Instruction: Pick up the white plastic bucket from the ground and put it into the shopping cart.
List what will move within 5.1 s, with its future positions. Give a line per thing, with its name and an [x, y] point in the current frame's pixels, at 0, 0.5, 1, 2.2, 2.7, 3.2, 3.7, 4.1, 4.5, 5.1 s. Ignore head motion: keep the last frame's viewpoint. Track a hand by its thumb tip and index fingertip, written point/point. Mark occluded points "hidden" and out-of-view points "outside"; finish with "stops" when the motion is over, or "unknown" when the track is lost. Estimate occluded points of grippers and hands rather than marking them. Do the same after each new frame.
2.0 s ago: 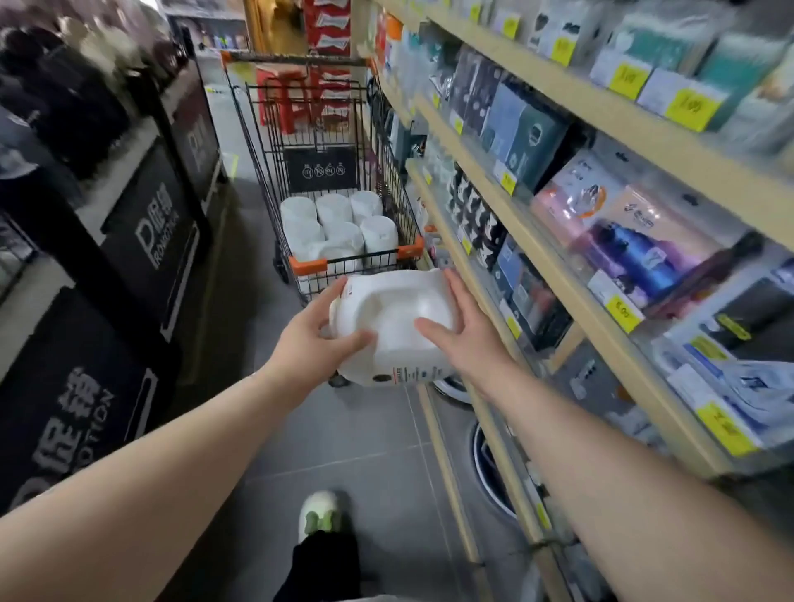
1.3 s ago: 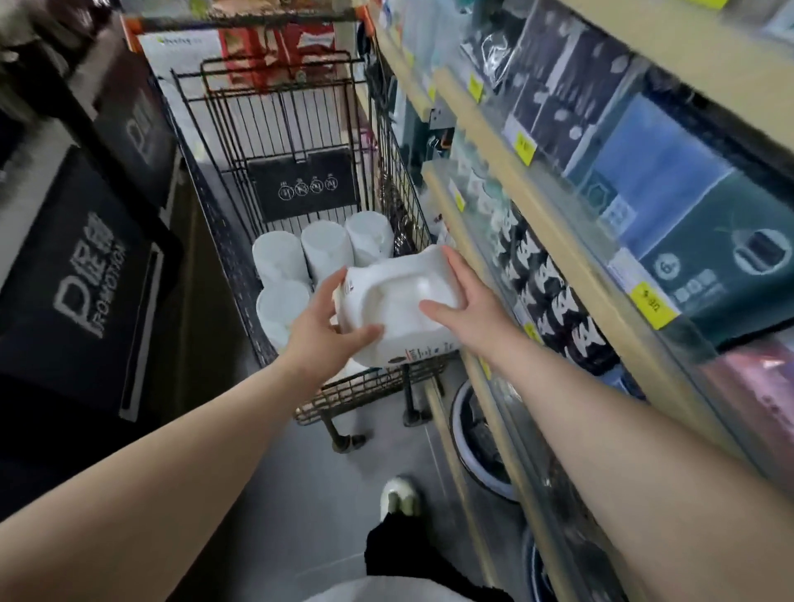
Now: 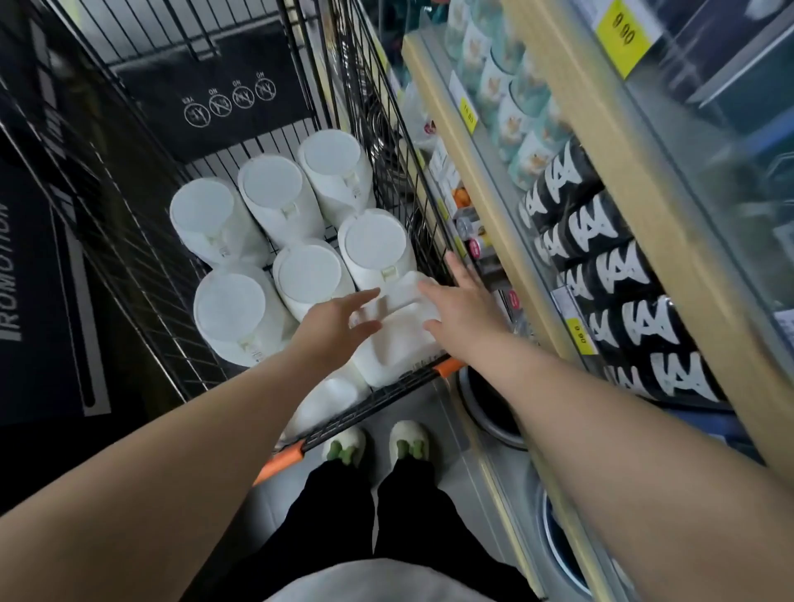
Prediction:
left hand: [378, 322]/[377, 289] [397, 337]/[410, 326] outside unknown
right hand: [426, 314]/[417, 273] [453, 368]/[457, 354] outside unknown

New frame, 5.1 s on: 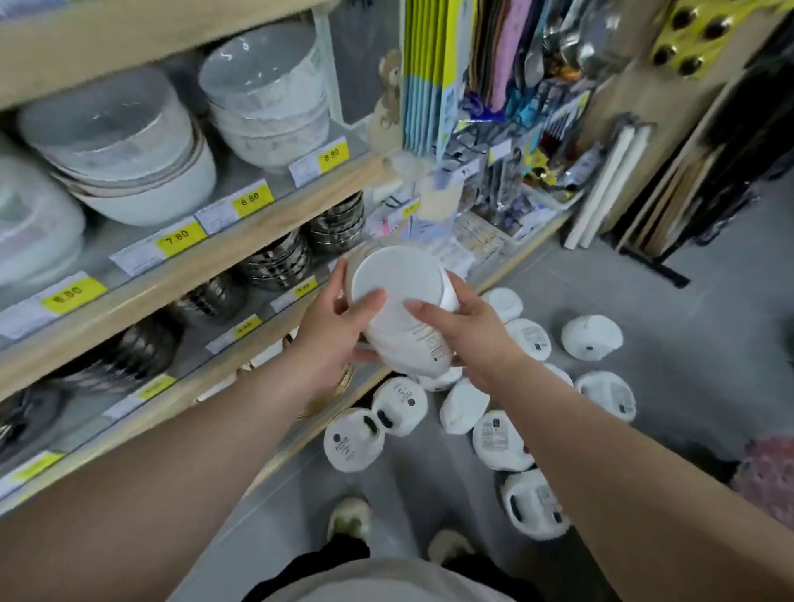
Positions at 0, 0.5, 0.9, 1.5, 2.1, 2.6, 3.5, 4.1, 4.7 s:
white plastic bucket with handle: [402, 307] [123, 547] hidden hidden hidden hidden hidden hidden hidden
left hand: [384, 291]/[350, 258] [118, 518]/[1, 520] unknown
right hand: [409, 303]/[423, 270] [163, 507]/[143, 420] outside unknown

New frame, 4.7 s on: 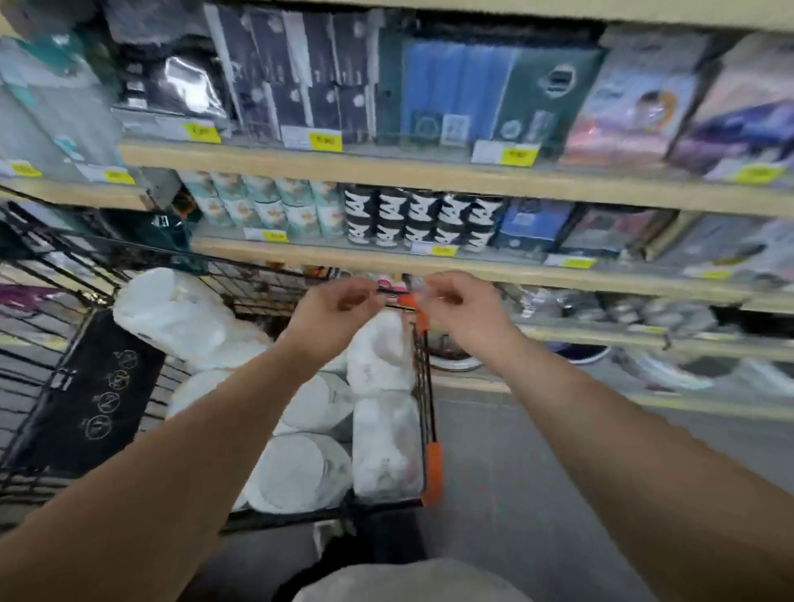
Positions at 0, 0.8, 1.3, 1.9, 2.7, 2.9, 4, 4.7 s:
left hand: [381, 298]/[383, 291] outside outside outside outside outside outside outside
right hand: [412, 296]/[421, 284] outside outside outside outside outside outside outside

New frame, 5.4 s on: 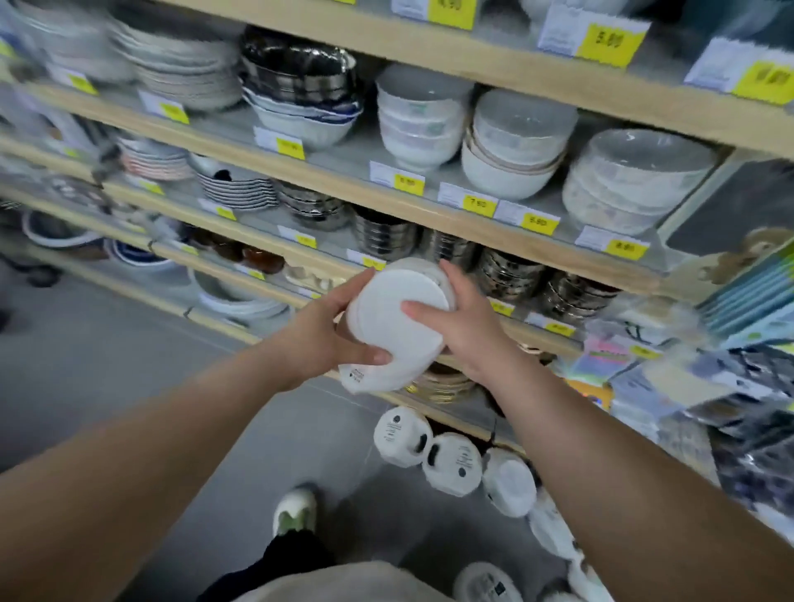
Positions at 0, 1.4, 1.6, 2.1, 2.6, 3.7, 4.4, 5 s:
white plastic bucket with handle: [395, 323] outside outside outside outside outside outside hidden
left hand: [385, 357]/[375, 269] outside outside outside outside outside outside outside
right hand: [399, 304]/[436, 256] outside outside outside outside outside outside outside

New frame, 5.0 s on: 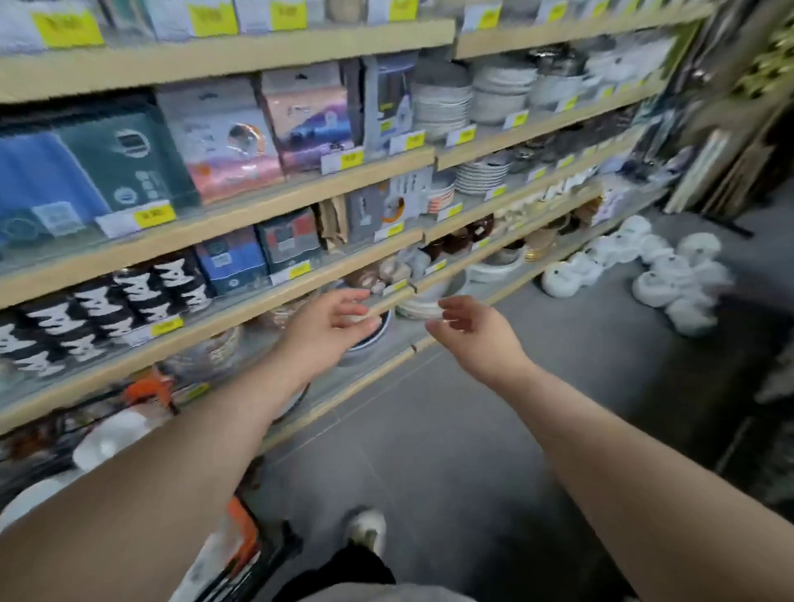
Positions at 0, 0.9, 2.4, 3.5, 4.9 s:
white plastic bucket with handle: [654, 288] [654, 288] [654, 288] [656, 283] [733, 105]
left hand: [379, 320]/[375, 291] [658, 204]/[663, 193] [707, 194]/[705, 192] [654, 270]/[646, 272] [743, 89]/[714, 91]
right hand: [426, 319]/[437, 304] [703, 220]/[713, 225] [741, 206]/[742, 214] [654, 280]/[670, 273] [728, 113]/[718, 93]

